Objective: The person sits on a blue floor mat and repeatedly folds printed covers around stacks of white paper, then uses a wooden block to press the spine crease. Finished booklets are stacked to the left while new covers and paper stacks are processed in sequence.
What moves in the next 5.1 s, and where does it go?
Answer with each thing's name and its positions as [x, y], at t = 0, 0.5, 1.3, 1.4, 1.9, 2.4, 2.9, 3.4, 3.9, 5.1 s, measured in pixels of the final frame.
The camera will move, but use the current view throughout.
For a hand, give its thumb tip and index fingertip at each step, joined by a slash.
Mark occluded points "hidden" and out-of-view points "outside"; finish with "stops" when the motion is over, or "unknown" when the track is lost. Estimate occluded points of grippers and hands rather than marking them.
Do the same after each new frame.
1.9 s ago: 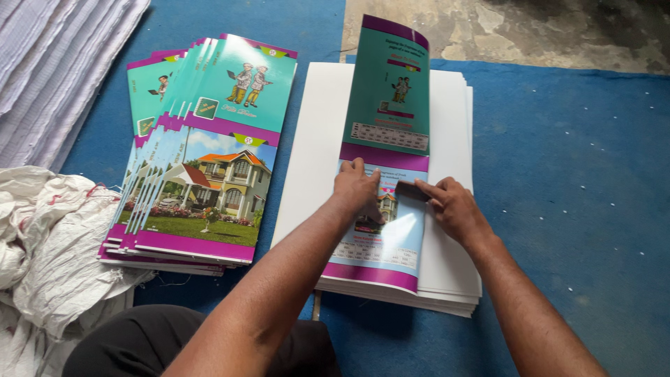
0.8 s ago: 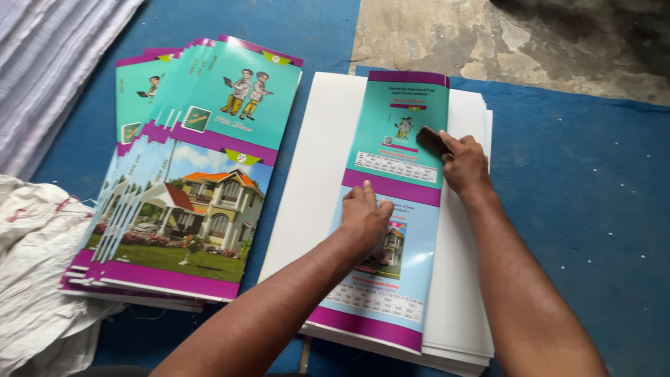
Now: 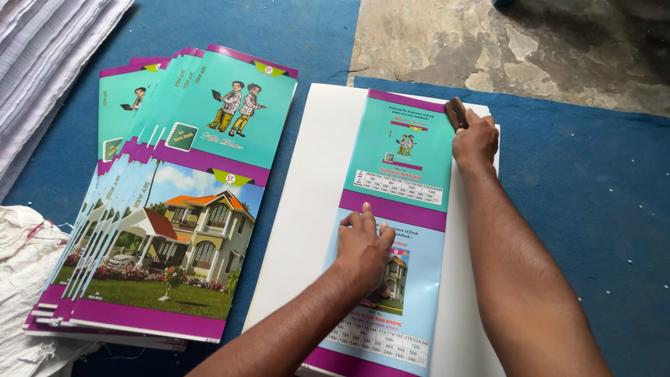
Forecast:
wooden block: [457, 116] [457, 119] [445, 189] [445, 197] [445, 240] [439, 294] [440, 343] outside outside [586, 369]
printed cover sheet: [394, 212] [393, 211] [390, 210] [391, 210] [394, 206] [394, 211] [399, 214] [397, 218] [394, 217] [403, 227]
left hand: [382, 299]/[383, 223] [380, 298]/[383, 223] [386, 298]/[383, 220] [387, 296]/[383, 219] [391, 286]/[374, 213] [393, 283]/[373, 211] [394, 283]/[375, 213] [395, 282]/[375, 213] [391, 280]/[374, 215] [455, 341]/[423, 266]
right hand: [462, 131]/[470, 111] [458, 134]/[465, 112] [445, 194]/[444, 170] [447, 202]/[444, 179] [448, 240]/[441, 213] [446, 279]/[431, 256] [444, 318]/[426, 294] [444, 360]/[420, 338] [447, 372]/[420, 357] [559, 333]/[565, 317]

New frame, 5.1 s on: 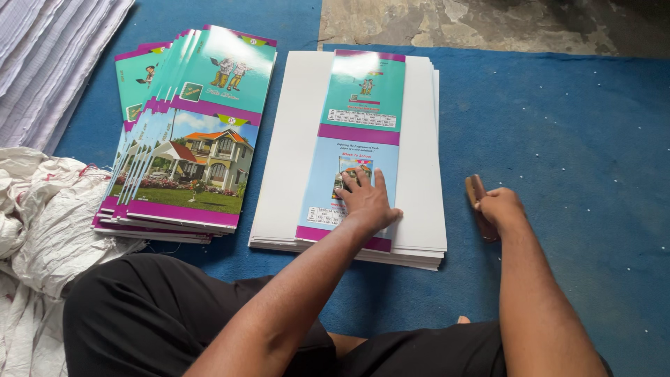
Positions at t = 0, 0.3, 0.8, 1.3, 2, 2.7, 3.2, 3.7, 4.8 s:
printed cover sheet: [358, 138] [354, 139] [337, 127] [312, 83] [233, 100] [228, 106] stops
printed cover sheet: [295, 141] [295, 141] [295, 141] [295, 141] [295, 141] [295, 141] [295, 141] [364, 145] [374, 145]
left hand: [402, 214]/[376, 168] [389, 211]/[369, 167] [351, 180]/[353, 181] [298, 122]/[292, 110] [186, 125]/[197, 116] [179, 147]/[175, 134] [223, 141]/[229, 132] [281, 179]/[274, 175] [290, 183]/[281, 183]
right hand: [477, 207]/[484, 199] [480, 199]/[502, 193] [418, 202]/[437, 196] [423, 203]/[438, 200] [425, 203]/[441, 200] [426, 204]/[443, 200] [427, 204]/[448, 196] [429, 200]/[445, 198] [452, 187]/[461, 174]

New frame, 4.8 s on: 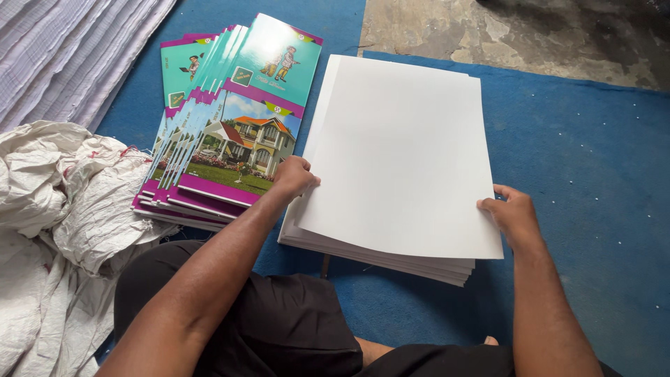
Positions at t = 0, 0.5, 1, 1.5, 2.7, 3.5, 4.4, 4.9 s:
printed cover sheet: [403, 153] [422, 155] [416, 154] [417, 151] [398, 121] [396, 130] stops
left hand: [317, 183]/[308, 182] [338, 186]/[325, 172] [347, 187]/[338, 184] [343, 180]/[354, 161] [362, 148]/[362, 158] [353, 164]/[335, 151] [339, 159]/[338, 146] [363, 162]/[367, 157]
right hand: [482, 201]/[491, 189] [505, 171]/[502, 173] [473, 153]/[488, 145] [434, 159]/[445, 136] [406, 133]/[421, 114] [392, 143]/[412, 122] stops

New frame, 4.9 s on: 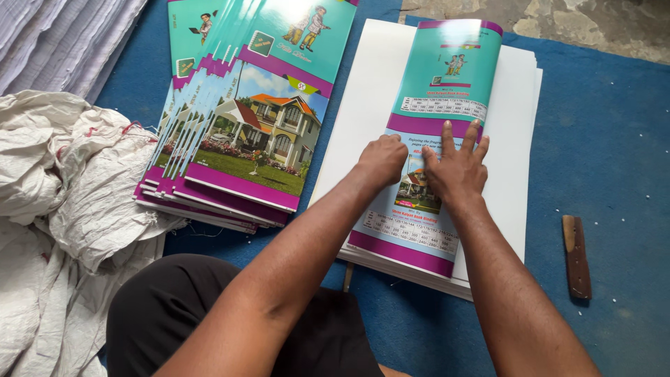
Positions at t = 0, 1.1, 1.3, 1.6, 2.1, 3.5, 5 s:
wooden block: [577, 258] [577, 258] [577, 258] [577, 258] [571, 248] [491, 119] [478, 57]
printed cover sheet: [432, 134] [430, 137] [428, 137] [427, 138] [426, 135] [428, 140] [419, 144]
left hand: [393, 165]/[397, 160] [414, 196]/[424, 154] [413, 202]/[423, 152] [412, 198]/[422, 152] [415, 194]/[422, 147] [420, 187]/[425, 150] [405, 188]/[413, 148]
right hand: [424, 151]/[448, 125] [430, 162]/[441, 139] [450, 165]/[455, 146] [518, 187]/[525, 173] [550, 238]/[571, 235] [473, 133]/[470, 119] [477, 73]/[483, 62]

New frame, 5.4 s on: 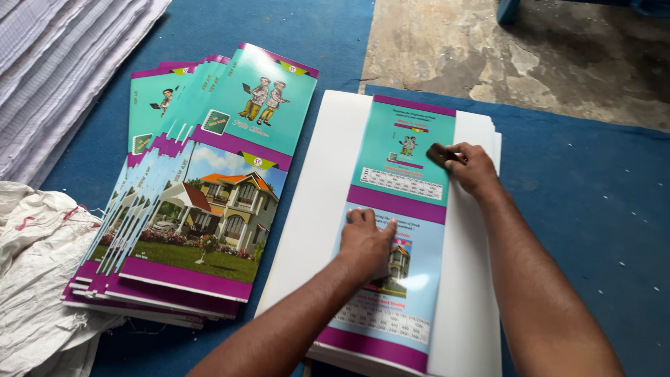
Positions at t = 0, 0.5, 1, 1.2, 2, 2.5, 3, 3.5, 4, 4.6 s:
wooden block: [445, 157] [440, 213] [433, 271] [436, 296] [438, 367] [532, 369] outside stops
printed cover sheet: [396, 207] [396, 206] [401, 205] [404, 207] [402, 215] [390, 221] [360, 208] [345, 191] [267, 176] [247, 170]
left hand: [388, 265]/[392, 218] [392, 278]/[397, 218] [396, 268]/[394, 210] [397, 269]/[395, 212] [405, 263]/[402, 251] [425, 312]/[405, 249] [380, 268]/[371, 255] [339, 242]/[329, 236] [224, 198]/[218, 195] [204, 214]/[173, 190]
right hand: [447, 165]/[448, 150] [442, 216]/[439, 201] [436, 269]/[429, 253] [434, 291]/[428, 278] [440, 350]/[426, 329] [518, 345]/[503, 326] [483, 311]/[500, 300] [472, 315]/[490, 310] [474, 310]/[503, 307] [477, 311]/[505, 312]

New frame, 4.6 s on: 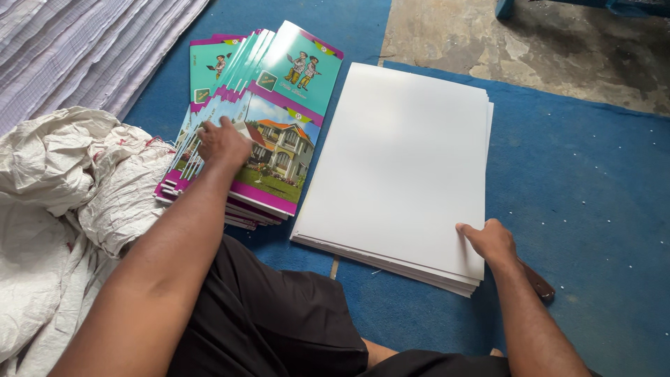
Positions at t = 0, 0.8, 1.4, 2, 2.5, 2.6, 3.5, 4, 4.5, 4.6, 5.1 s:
printed cover sheet: [283, 110] [276, 104] [268, 103] [257, 94] [220, 76] [205, 74] [237, 90] stops
white-backed cover sheet: [403, 170] [403, 170] [403, 170] [403, 170] [403, 170] [403, 170] [403, 170] [405, 155] [412, 151] [413, 150] [424, 154]
stack of folded covers: [245, 131] [251, 124] [254, 123] [249, 117] [227, 106] [216, 106] [216, 112] stops
left hand: [247, 141]/[224, 122] [247, 156]/[188, 128] [225, 153]/[181, 146] [217, 144]/[188, 145] [183, 131]/[146, 138] [173, 131]/[129, 133] [276, 133]/[267, 127] [326, 187]/[313, 176] [332, 187]/[314, 175] [331, 180]/[314, 174] [336, 178]/[329, 177]
right hand: [459, 227]/[481, 232] [458, 222]/[481, 224] [458, 222]/[486, 221] [459, 224]/[487, 223] [459, 223]/[486, 223] [459, 223]/[486, 223] [458, 228]/[478, 229] [457, 226]/[475, 226] [475, 207]/[491, 208] [479, 206]/[492, 206] [489, 210]/[502, 200]

